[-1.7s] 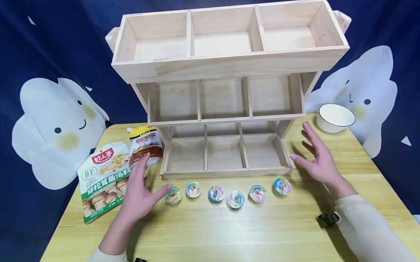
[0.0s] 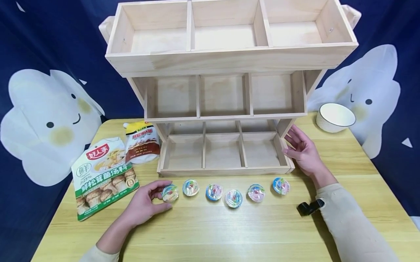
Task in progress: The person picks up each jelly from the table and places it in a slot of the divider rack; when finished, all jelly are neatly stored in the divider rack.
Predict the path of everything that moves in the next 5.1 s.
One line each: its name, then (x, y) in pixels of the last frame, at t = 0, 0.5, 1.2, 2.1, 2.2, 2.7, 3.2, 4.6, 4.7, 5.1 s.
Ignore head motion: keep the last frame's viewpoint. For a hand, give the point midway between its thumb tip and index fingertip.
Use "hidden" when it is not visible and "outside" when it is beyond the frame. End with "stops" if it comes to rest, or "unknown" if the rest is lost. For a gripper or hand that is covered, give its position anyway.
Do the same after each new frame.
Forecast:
yellow jelly cup: (171, 194) (170, 195) (170, 196) (168, 192) (167, 192) (169, 182) (175, 169) (190, 143) stops
left hand: (170, 195) (171, 197) (170, 199) (168, 196) (167, 195) (168, 184) (176, 171) (190, 145) stops

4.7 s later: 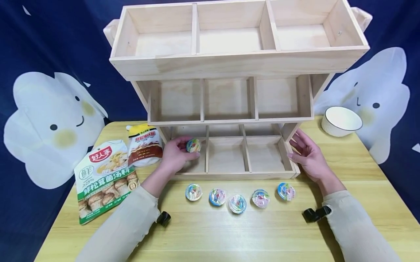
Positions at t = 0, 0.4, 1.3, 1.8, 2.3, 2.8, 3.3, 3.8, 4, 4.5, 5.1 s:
left hand: (194, 148) (196, 148) (198, 151) (199, 152) (198, 151) (196, 151) (191, 150) (187, 153) (185, 159) (184, 177) (188, 190)

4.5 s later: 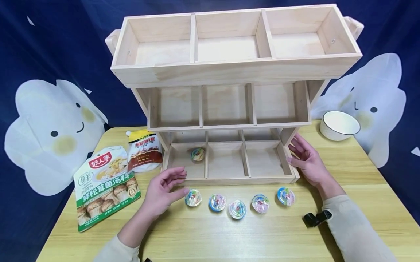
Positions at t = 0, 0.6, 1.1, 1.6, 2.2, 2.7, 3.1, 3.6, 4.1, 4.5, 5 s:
yellow jelly cup: (193, 198) (193, 198) (193, 197) (193, 198) (193, 198) (193, 198) (192, 197) (190, 192) (187, 181) (185, 172) (186, 165)
left hand: (184, 182) (187, 195) (190, 199) (191, 200) (192, 200) (193, 201) (191, 200) (188, 194) (185, 184) (183, 175) (184, 168)

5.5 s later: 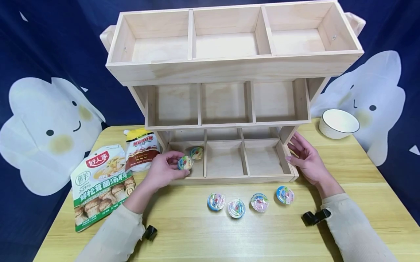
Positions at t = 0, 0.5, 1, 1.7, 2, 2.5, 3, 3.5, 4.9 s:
left hand: (185, 166) (188, 166) (191, 168) (191, 168) (190, 168) (190, 167) (187, 161) (195, 183) (216, 205)

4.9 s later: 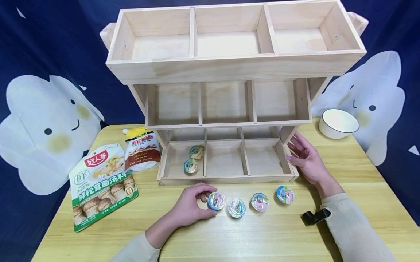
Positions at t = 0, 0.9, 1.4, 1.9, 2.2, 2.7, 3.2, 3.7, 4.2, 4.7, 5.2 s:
pink jelly cup with blue lid: (217, 201) (216, 202) (217, 200) (220, 190) (221, 178) (226, 160) (229, 153) (234, 150) (238, 166) stops
left hand: (216, 205) (216, 205) (217, 204) (218, 194) (220, 182) (225, 164) (228, 155) (232, 153) (236, 159) (241, 164) (240, 161)

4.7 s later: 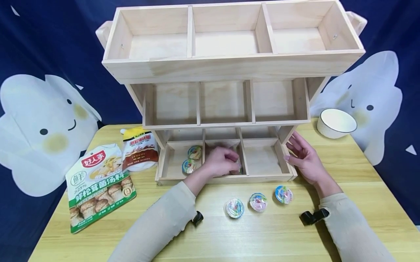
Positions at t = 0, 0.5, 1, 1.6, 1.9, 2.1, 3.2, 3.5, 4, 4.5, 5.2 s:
pink jelly cup with blue lid: (236, 168) (237, 169) (235, 161) (234, 152) stops
left hand: (239, 164) (238, 161) (236, 158) (232, 154) (232, 154) (231, 153) (229, 178) (232, 194) (234, 209) (236, 213) (236, 213)

